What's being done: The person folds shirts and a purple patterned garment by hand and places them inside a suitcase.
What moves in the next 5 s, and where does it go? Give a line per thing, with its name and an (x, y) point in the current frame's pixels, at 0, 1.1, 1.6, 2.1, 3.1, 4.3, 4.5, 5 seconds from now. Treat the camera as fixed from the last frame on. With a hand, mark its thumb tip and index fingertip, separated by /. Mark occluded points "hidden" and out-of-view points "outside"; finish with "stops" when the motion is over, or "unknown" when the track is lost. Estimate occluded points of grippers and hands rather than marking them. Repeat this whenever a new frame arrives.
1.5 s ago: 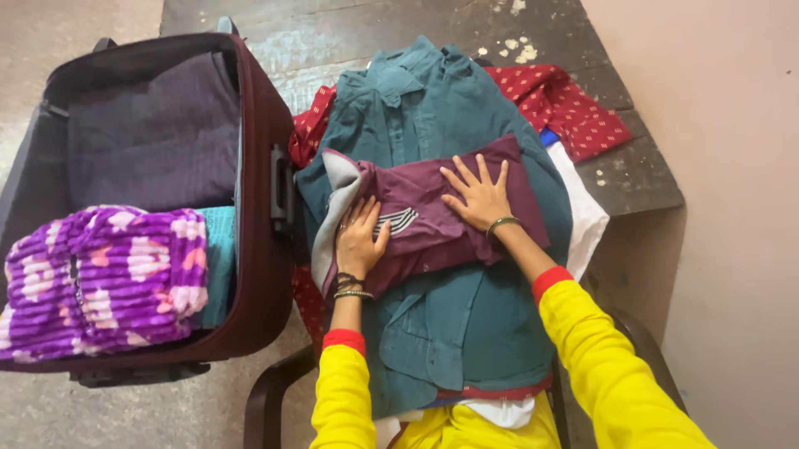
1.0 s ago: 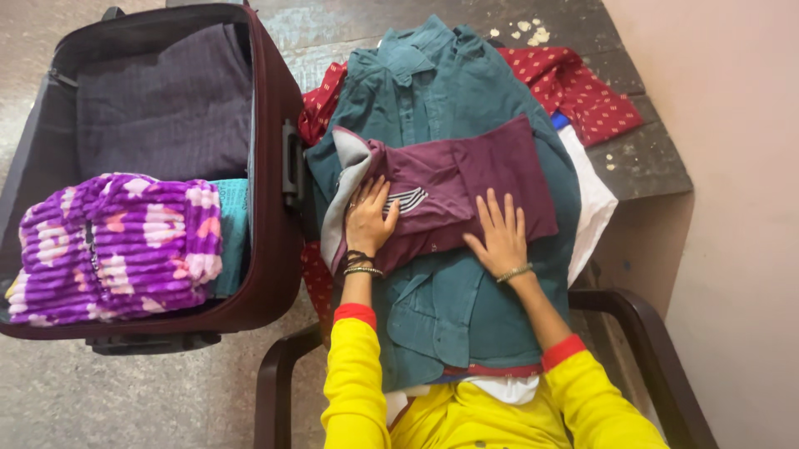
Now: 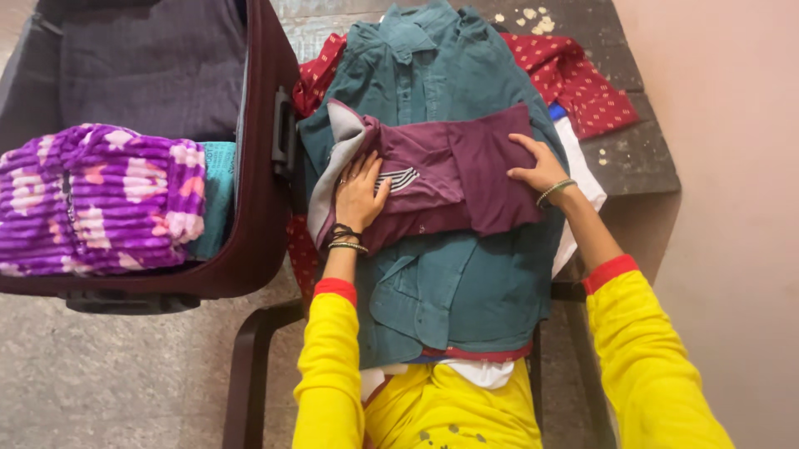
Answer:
maroon shirt with grey collar: (432, 176) (424, 189) (426, 187) (426, 187) (424, 184) (430, 163) (453, 168) (456, 185)
left hand: (389, 181)/(379, 159) (391, 178)/(387, 163) (390, 178)/(386, 162) (391, 178)/(387, 162) (388, 178)/(384, 162) (455, 161)/(437, 144) (532, 183)/(515, 164) (483, 192)/(463, 156)
right hand: (511, 175)/(512, 135) (418, 167)/(416, 141) (418, 158)/(424, 131) (428, 187)/(440, 157) (418, 180)/(428, 148) (500, 148)/(472, 128) (525, 160)/(494, 143) (500, 172)/(500, 154)

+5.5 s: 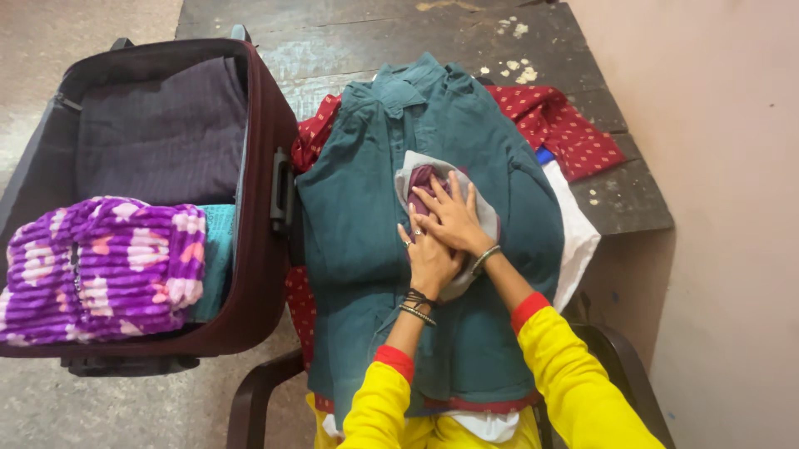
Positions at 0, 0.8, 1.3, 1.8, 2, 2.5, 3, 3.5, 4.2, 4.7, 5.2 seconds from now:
maroon shirt with grey collar: (447, 222) (449, 224) (443, 226) (447, 225) (446, 221) (455, 229) (453, 233) (490, 260) (299, 157) (121, 113) (163, 151)
left hand: (465, 246)/(448, 210) (456, 257)/(454, 220) (416, 185)/(383, 168) (417, 180)/(410, 168) (423, 183)/(428, 176) (443, 212)/(436, 192) (435, 193)/(423, 189) (474, 280)/(485, 244) (225, 182)/(167, 134) (27, 80)/outside (122, 162)/(100, 175)
right hand: (418, 219)/(416, 190) (444, 225)/(440, 204) (461, 298)/(478, 272) (458, 260)/(460, 249) (456, 225)/(458, 217) (476, 265)/(502, 254) (464, 281)/(467, 275) (467, 286)/(479, 266) (350, 206)/(407, 149) (150, 121)/(190, 70) (198, 154)/(188, 132)

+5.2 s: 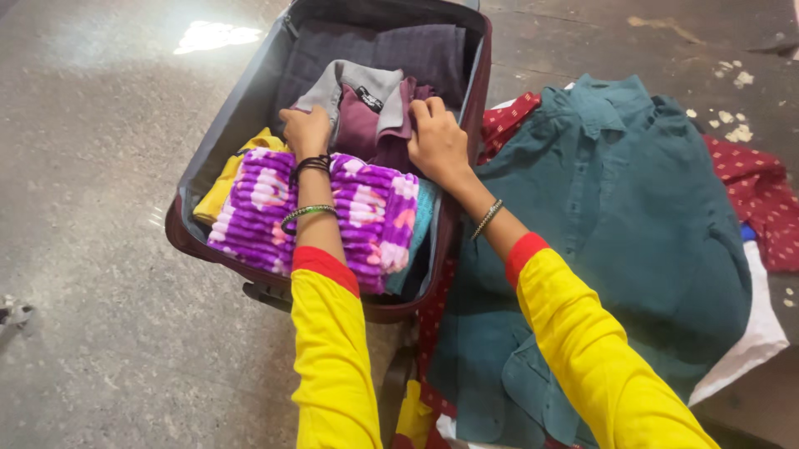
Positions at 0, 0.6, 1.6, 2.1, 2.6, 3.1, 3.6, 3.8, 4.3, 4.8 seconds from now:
maroon shirt with grey collar: (366, 115) (360, 108) (339, 73) (336, 78) (341, 84) (340, 77) (335, 81) (339, 82) (336, 84) (327, 86)
left hand: (317, 110)/(291, 116) (324, 103)/(301, 113) (351, 130)/(294, 94) (374, 139)/(340, 107) (375, 139)/(340, 107) (375, 137)/(340, 107) (375, 137)/(341, 106) (375, 139)/(342, 107) (378, 140)/(342, 112) (343, 135)/(324, 113)
right hand: (412, 132)/(413, 109) (386, 141)/(414, 93) (338, 102)/(325, 63) (369, 31)/(372, 19) (352, 75)/(350, 56) (389, 15)/(391, 24) (367, 30)/(367, 25) (345, 81)/(341, 61) (331, 80)/(329, 49) (404, 110)/(409, 90)

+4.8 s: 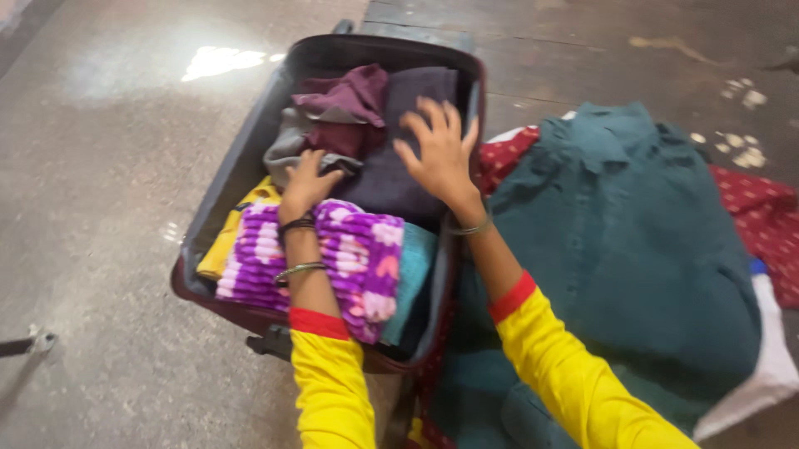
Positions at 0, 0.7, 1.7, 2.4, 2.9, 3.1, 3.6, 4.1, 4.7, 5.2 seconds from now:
teal button-up shirt: (605, 274) (605, 274) (605, 274) (605, 274) (605, 274) (605, 274) (581, 313) (568, 299) (575, 310) (575, 310)
left hand: (342, 173)/(324, 150) (318, 201)/(320, 189) (413, 332)/(394, 307) (532, 434)/(518, 393) (546, 443)/(537, 414) (545, 438)/(544, 415) (557, 441)/(555, 418) outside/(525, 387) (516, 419)/(521, 390) (530, 445)/(515, 391)
right hand: (398, 153)/(402, 133) (520, 344)/(532, 310) (532, 410)/(534, 382) outside/(538, 425) outside/(530, 417) outside/(549, 419) (665, 443)/(657, 413) outside (618, 381)/(624, 325) (620, 379)/(624, 323)

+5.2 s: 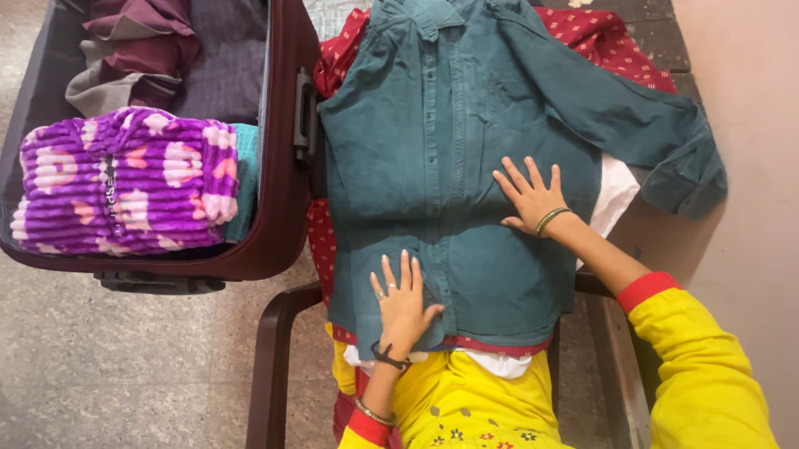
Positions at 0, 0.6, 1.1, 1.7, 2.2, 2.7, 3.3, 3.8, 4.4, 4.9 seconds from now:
left hand: (434, 301)/(412, 261) (351, 246)/(362, 218) (123, 84)/(117, 60) (349, 214)/(325, 192) (360, 208)/(345, 206) (358, 206)/(359, 211) (375, 251)/(378, 244) (396, 255)/(402, 241) (386, 299)/(365, 282) (361, 298)/(368, 280)
right hand: (505, 225)/(496, 173) (504, 226)/(496, 173) (503, 227)/(494, 176) (545, 185)/(561, 163) (550, 183)/(575, 144) (557, 184)/(593, 144) (565, 188)/(597, 161) (568, 190)/(597, 168) (565, 276)/(581, 247) (579, 296)/(597, 245)

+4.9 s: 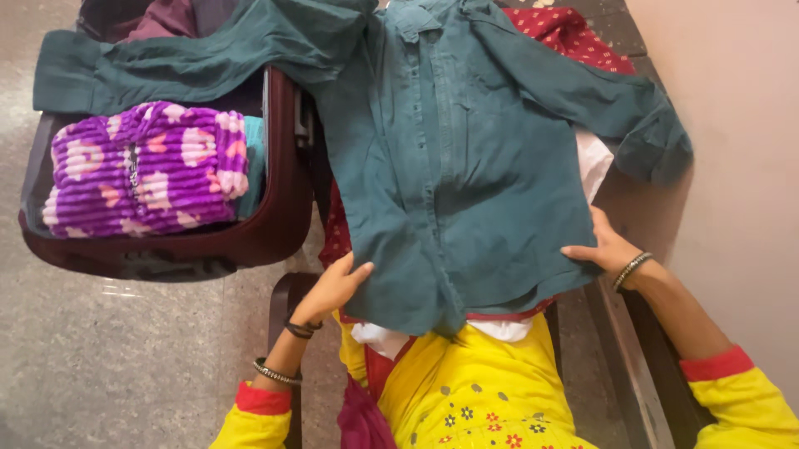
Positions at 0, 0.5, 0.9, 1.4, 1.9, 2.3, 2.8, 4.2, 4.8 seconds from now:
teal button-up shirt: (449, 162) (459, 193) (466, 238) (451, 219) (451, 219) (451, 209) (446, 201) (447, 217) (445, 217)
left hand: (369, 259)/(373, 246) (307, 307)/(316, 290) (338, 434)/(317, 433) (393, 325)/(376, 305) (427, 168)/(423, 155) (424, 127)/(411, 106) (416, 92)/(410, 83) (340, 75)/(329, 79) (388, 106)/(371, 92)
right hand: (565, 246)/(577, 200) (677, 274)/(651, 263) (681, 366)/(675, 361) (539, 286)/(529, 266) (443, 170)/(441, 145) (436, 115)/(441, 101) (444, 84)/(451, 77) (565, 59)/(564, 68) (521, 90)/(525, 69)

